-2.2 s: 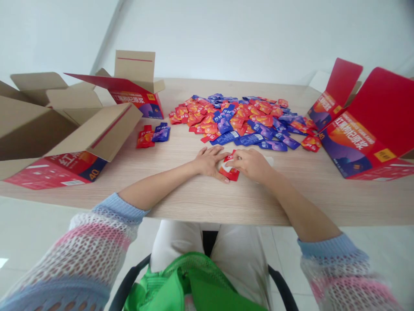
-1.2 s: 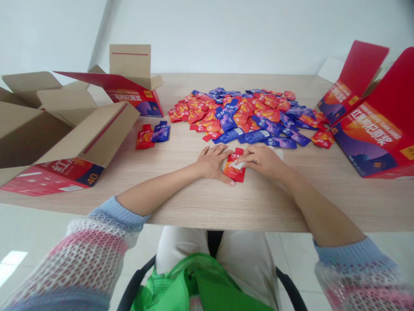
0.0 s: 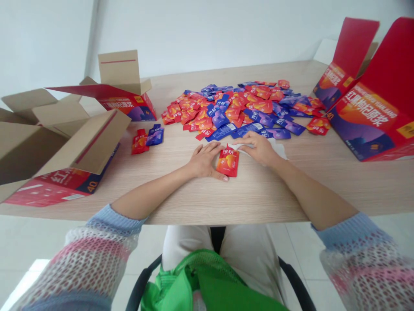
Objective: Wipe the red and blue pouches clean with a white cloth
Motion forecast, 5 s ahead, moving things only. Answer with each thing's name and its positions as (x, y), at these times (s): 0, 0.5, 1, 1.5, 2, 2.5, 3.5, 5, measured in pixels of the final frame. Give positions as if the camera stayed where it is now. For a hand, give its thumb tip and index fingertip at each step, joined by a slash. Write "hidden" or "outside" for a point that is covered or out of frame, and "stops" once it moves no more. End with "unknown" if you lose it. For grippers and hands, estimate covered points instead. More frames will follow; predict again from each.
white cloth: (264, 149) (255, 154) (265, 144) (257, 152) (267, 148) (249, 157) (250, 158) (263, 156)
right hand: (239, 146)/(233, 143) (230, 159)/(224, 157) (244, 144)/(237, 141) (236, 158)/(228, 159) (245, 144)/(238, 143) (231, 162)/(224, 167) (229, 161)/(227, 159) (247, 144)/(247, 140)

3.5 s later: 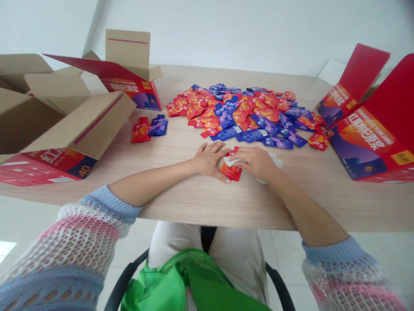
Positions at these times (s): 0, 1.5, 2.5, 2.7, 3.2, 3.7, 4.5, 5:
white cloth: (254, 162) (265, 163) (257, 159) (263, 155) (244, 166) (259, 156) (257, 160) (255, 162)
left hand: (229, 181)/(231, 151) (229, 179)/(231, 150) (229, 180)/(230, 149) (229, 180)/(230, 150) (229, 182)/(230, 150) (229, 180)/(227, 150) (232, 180)/(224, 149) (231, 178)/(223, 142)
right hand: (233, 162)/(230, 161) (251, 148)/(251, 144) (235, 151)/(236, 148) (248, 142)/(250, 140) (226, 169)/(223, 166) (237, 148)/(236, 146) (237, 153)/(235, 149) (239, 154)/(236, 148)

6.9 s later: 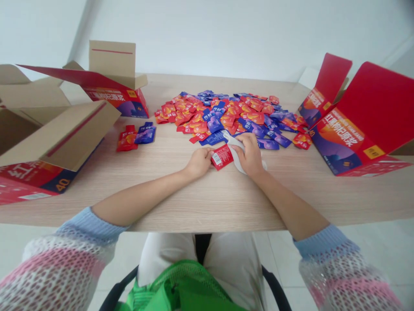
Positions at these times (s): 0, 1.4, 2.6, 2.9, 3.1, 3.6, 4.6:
red pouch: (222, 156) (223, 158) (223, 158) (223, 161) (219, 166) (225, 161) (217, 161)
white cloth: (241, 154) (250, 159) (262, 158) (244, 162) (231, 161) (263, 157) (239, 164)
right hand: (234, 145)/(232, 141) (241, 146)/(237, 141) (247, 153)/(239, 150) (236, 151)/(229, 144) (221, 163)/(214, 158) (244, 149)/(239, 148) (228, 167)/(216, 168)

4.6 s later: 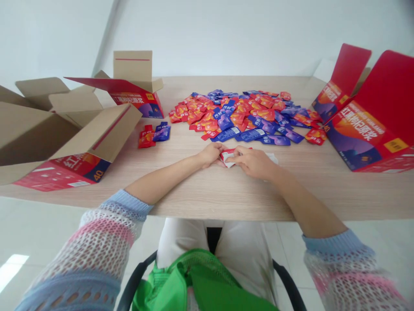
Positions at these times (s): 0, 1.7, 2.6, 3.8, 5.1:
white cloth: (249, 159) (252, 157) (258, 150) (248, 152) (246, 159)
right hand: (238, 162)/(227, 163) (244, 147)/(235, 143) (247, 145)/(241, 141) (251, 150)/(236, 151) (232, 162)/(225, 160)

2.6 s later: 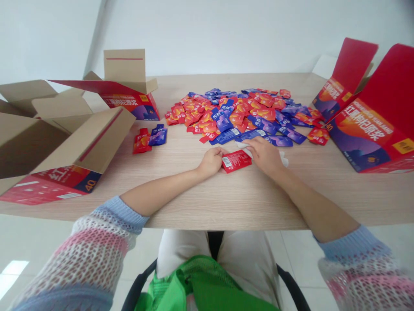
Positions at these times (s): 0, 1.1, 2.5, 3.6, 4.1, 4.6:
white cloth: (260, 154) (250, 158) (248, 165) (257, 157) (250, 162) (281, 159)
right hand: (248, 149)/(242, 144) (253, 155)/(238, 156) (233, 168)/(226, 165) (251, 151)/(239, 146) (241, 167)/(225, 170) (270, 160)/(253, 162)

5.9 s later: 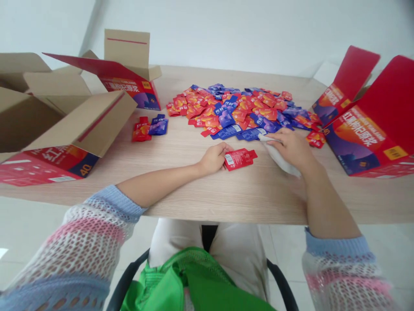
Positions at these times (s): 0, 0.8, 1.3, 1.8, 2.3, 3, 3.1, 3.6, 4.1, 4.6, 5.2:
red pouch: (239, 159) (235, 159) (226, 159) (226, 160) (226, 158) (218, 161) (220, 163) (230, 159) (226, 161) (222, 164) (230, 156)
white cloth: (279, 156) (271, 162) (254, 164) (254, 166) (255, 163) (244, 163) (243, 161) (270, 153) (258, 160) (245, 162) (270, 156)
left hand: (225, 152)/(232, 154) (220, 152)/(225, 150) (216, 151)/(220, 146) (218, 153)/(225, 152) (220, 154)/(228, 152) (218, 157)/(229, 154) (217, 157)/(228, 153) (219, 153)/(228, 153) (220, 155)/(229, 155) (219, 156)/(227, 155) (221, 153)/(226, 151)
right hand: (266, 143)/(262, 139) (253, 148)/(251, 144) (232, 156)/(226, 152) (233, 168)/(223, 165) (236, 157)/(228, 154) (226, 161)/(219, 152) (229, 159)/(222, 152) (255, 147)/(245, 143) (239, 156)/(230, 154) (232, 165)/(218, 166) (256, 155)/(243, 154)

